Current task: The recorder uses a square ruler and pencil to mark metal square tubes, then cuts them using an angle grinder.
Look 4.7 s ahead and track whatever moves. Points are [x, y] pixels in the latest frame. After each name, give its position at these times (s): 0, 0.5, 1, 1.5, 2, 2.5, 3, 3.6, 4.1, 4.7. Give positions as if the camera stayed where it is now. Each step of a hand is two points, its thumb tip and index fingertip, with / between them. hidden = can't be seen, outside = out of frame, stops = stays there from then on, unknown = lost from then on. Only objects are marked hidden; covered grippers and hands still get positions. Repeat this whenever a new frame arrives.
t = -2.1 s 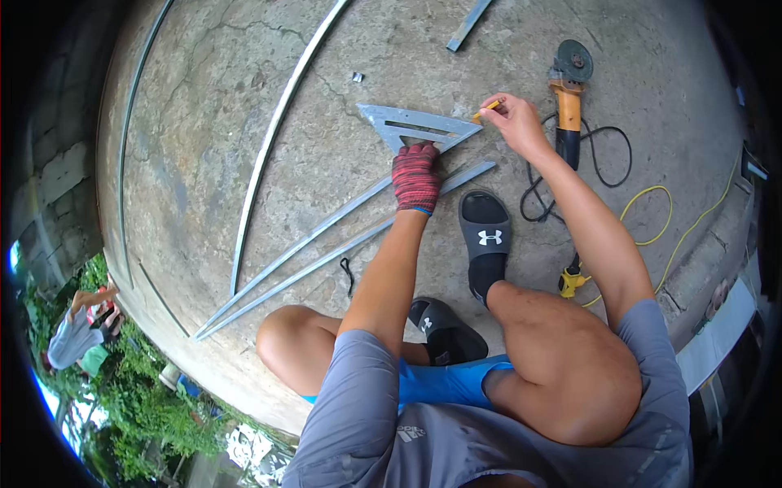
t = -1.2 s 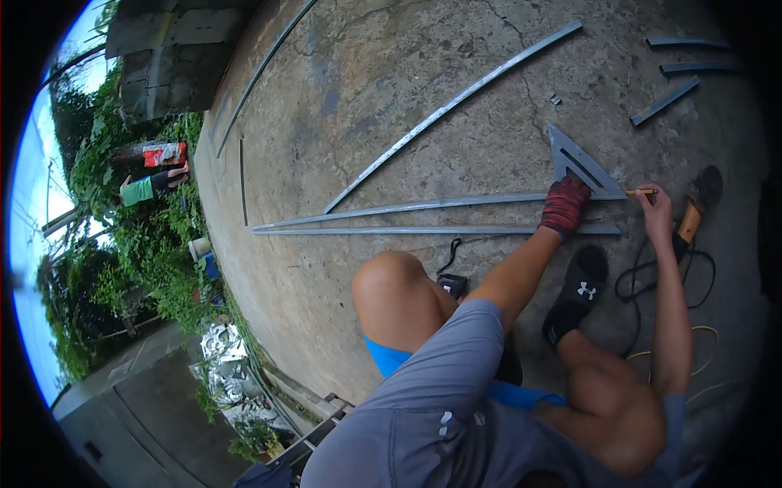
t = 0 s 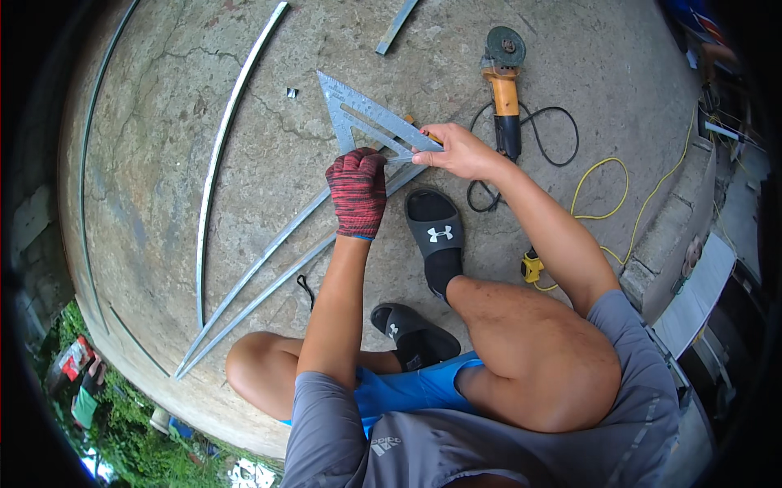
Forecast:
metal triangular speed square: [370, 122] [428, 55] [446, 46] [440, 51] [401, 94] [368, 197] [374, 157] [378, 170] stops
yellow pencil: [430, 134] [495, 93] [507, 91] [506, 91] [472, 97] [444, 103] [418, 110] [416, 113] [406, 115] [408, 120]
metal square tube with rusty tip: [293, 227] [291, 226] [285, 232] [291, 221] [292, 221] [266, 254] [294, 221] [297, 219] [300, 216] [303, 214]
left hand: [377, 167]/[376, 154] [349, 179]/[337, 169] [348, 180]/[340, 167] [346, 172]/[345, 153] [348, 174]/[340, 157] [360, 170]/[360, 152] [353, 144]/[354, 126] [359, 163]/[366, 128] stops
right hand: [414, 163]/[417, 147] [466, 98]/[461, 96] [480, 90]/[473, 84] [478, 91]/[472, 83] [448, 108]/[449, 101] [398, 142]/[390, 146] [415, 120]/[405, 107] [422, 121]/[416, 112] [411, 122]/[409, 114] [408, 120]/[405, 114]

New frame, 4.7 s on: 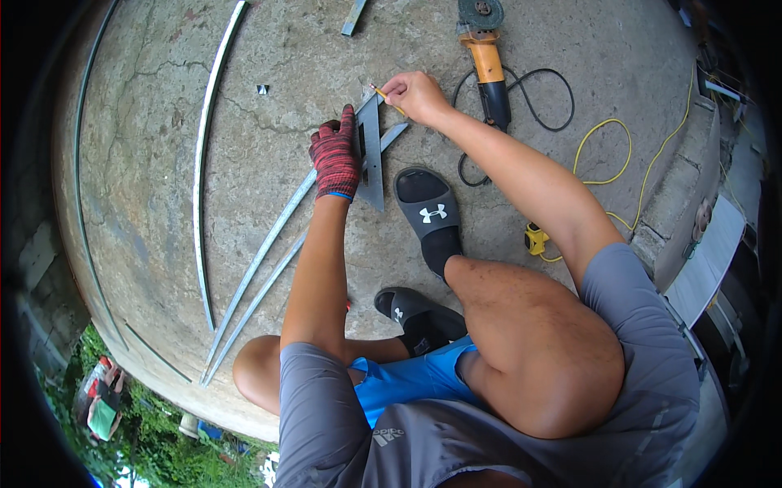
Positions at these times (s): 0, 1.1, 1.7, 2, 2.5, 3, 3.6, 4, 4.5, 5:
yellow pencil: [389, 99] [382, 94] [396, 85] [393, 89] [392, 96] [394, 100] [393, 96] [394, 116] [393, 102] [417, 86]
left hand: [345, 147]/[347, 109] [345, 144]/[346, 109] [342, 143]/[345, 114] [342, 142]/[346, 113] [341, 141]/[347, 114] [342, 140]/[347, 113] [341, 141]/[348, 113] [341, 141]/[347, 114] [341, 140]/[347, 113] [332, 146]/[337, 124]
right hand: [388, 100]/[385, 93] [386, 99]/[384, 93] [390, 89]/[393, 84] [390, 92]/[390, 84] [390, 100]/[386, 91] [391, 103]/[385, 95] [391, 99]/[386, 91] [392, 118]/[385, 110] [391, 104]/[385, 95] [409, 89]/[410, 87]

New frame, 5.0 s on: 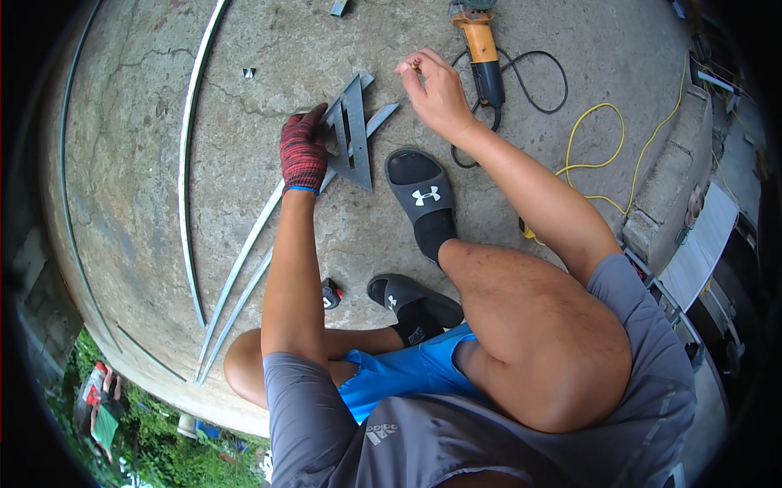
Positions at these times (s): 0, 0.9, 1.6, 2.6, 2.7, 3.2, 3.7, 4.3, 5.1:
metal triangular speed square: [348, 134] [429, 32] [337, 97] [311, 89] stops
yellow pencil: [409, 66] [500, 61] [381, 124] [419, 88] [417, 85] [397, 66] [395, 63] [382, 64] [379, 68]
left hand: [321, 129]/[326, 107] [330, 136]/[320, 127] [316, 129]/[306, 119] [345, 119]/[338, 108] [346, 118]/[341, 110] [346, 114]/[345, 108] stops
right hand: [402, 69]/[402, 66] [472, 58]/[471, 51] [360, 129]/[365, 124] [414, 64]/[399, 74] [412, 64]/[398, 74] [397, 54]/[384, 61] [390, 58]/[382, 59] [377, 63]/[367, 61] [373, 69]/[364, 66]

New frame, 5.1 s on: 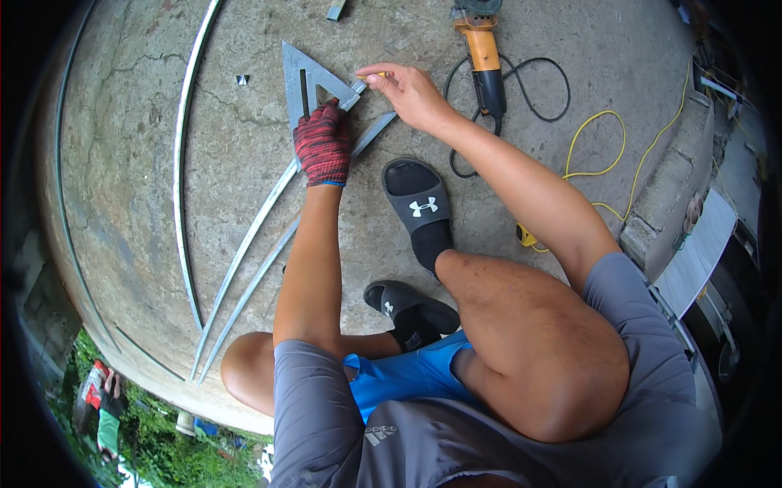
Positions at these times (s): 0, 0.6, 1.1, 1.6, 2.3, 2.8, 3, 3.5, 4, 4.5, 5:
metal triangular speed square: [309, 90] [309, 91] [309, 90] [311, 88] [311, 89] [237, 141] [230, 150] [237, 152] stops
yellow pencil: [376, 76] [373, 76] [370, 82] [372, 85] [381, 96] [407, 105] [415, 112] [420, 115] [424, 120] [374, 145] [238, 200]
metal square tube with rusty tip: [271, 199] [271, 199] [272, 198] [272, 196] [270, 200] [252, 233] [255, 227] [251, 243] [247, 246] [202, 324] [202, 324]
left hand: [341, 119]/[340, 113] [339, 118]/[339, 111] [339, 117]/[338, 105] [341, 115]/[340, 103] [340, 116]/[339, 106] [268, 159]/[263, 153] [286, 160]/[271, 150] [306, 170]/[300, 159] [314, 169]/[304, 151] [377, 163]/[368, 143] [243, 207]/[222, 205]
right hand: [369, 77]/[360, 73] [369, 77]/[361, 74] [367, 83]/[360, 78] [367, 87]/[364, 83] [379, 93]/[377, 92] [400, 94]/[396, 108] [404, 103]/[400, 117] [407, 110]/[402, 121] [411, 114]/[403, 122] [363, 152]/[362, 147] [482, 42]/[500, 38]

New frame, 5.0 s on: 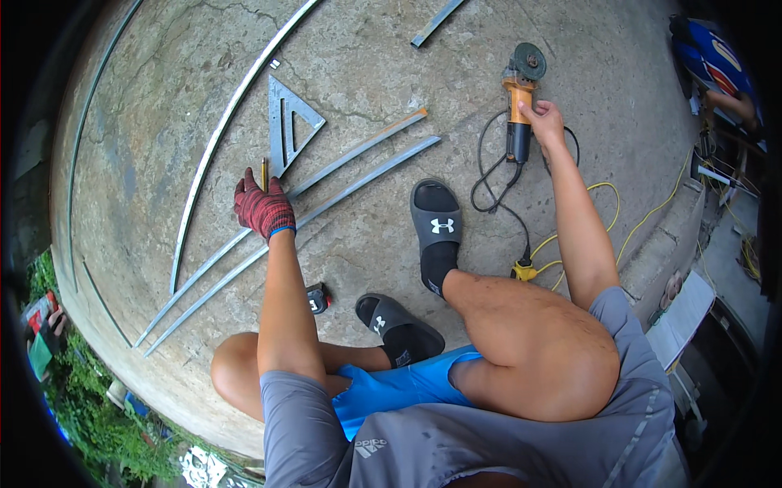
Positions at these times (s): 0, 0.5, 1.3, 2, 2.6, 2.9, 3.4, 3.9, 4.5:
yellow pencil: [264, 176] [245, 177] stops
metal square tube with rusty tip: [293, 193] [293, 193] [293, 193] [293, 193] [245, 201] [241, 194] [239, 192] [241, 195] [241, 198]
orange and black angle grinder: [520, 104] [513, 112] [501, 125] [515, 122] [494, 112] [487, 108] stops
left hand: [271, 180]/[251, 170] [494, 190]/[457, 149] [524, 216]/[499, 167] [523, 204]/[505, 170] [363, 152]/[367, 139] stops
right hand: [519, 103]/[533, 103] [492, 121]/[497, 115] [488, 120]/[484, 114] [505, 113]/[501, 108] [492, 130]/[493, 121] [489, 128]/[492, 119] stops

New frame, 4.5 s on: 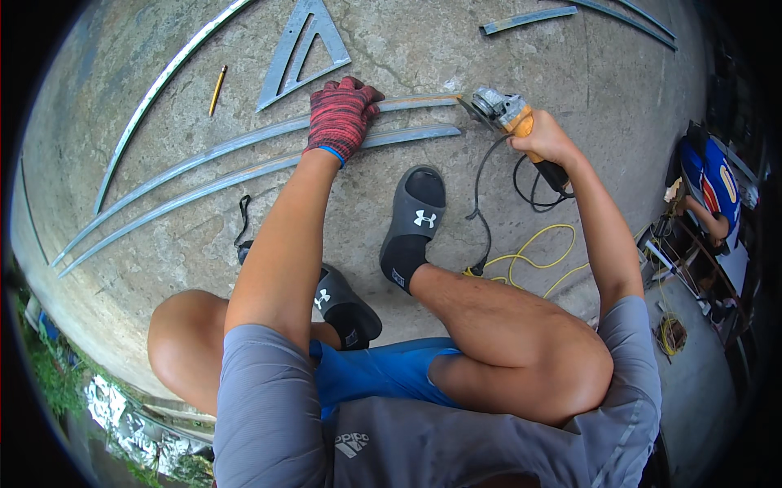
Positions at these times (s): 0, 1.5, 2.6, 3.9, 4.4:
orange and black angle grinder: [522, 127] [520, 122] [518, 117] stops
right hand: [512, 143]/[516, 131] [514, 139]/[517, 130] [510, 136]/[516, 128] [504, 129]/[508, 122] [509, 134]/[513, 125]

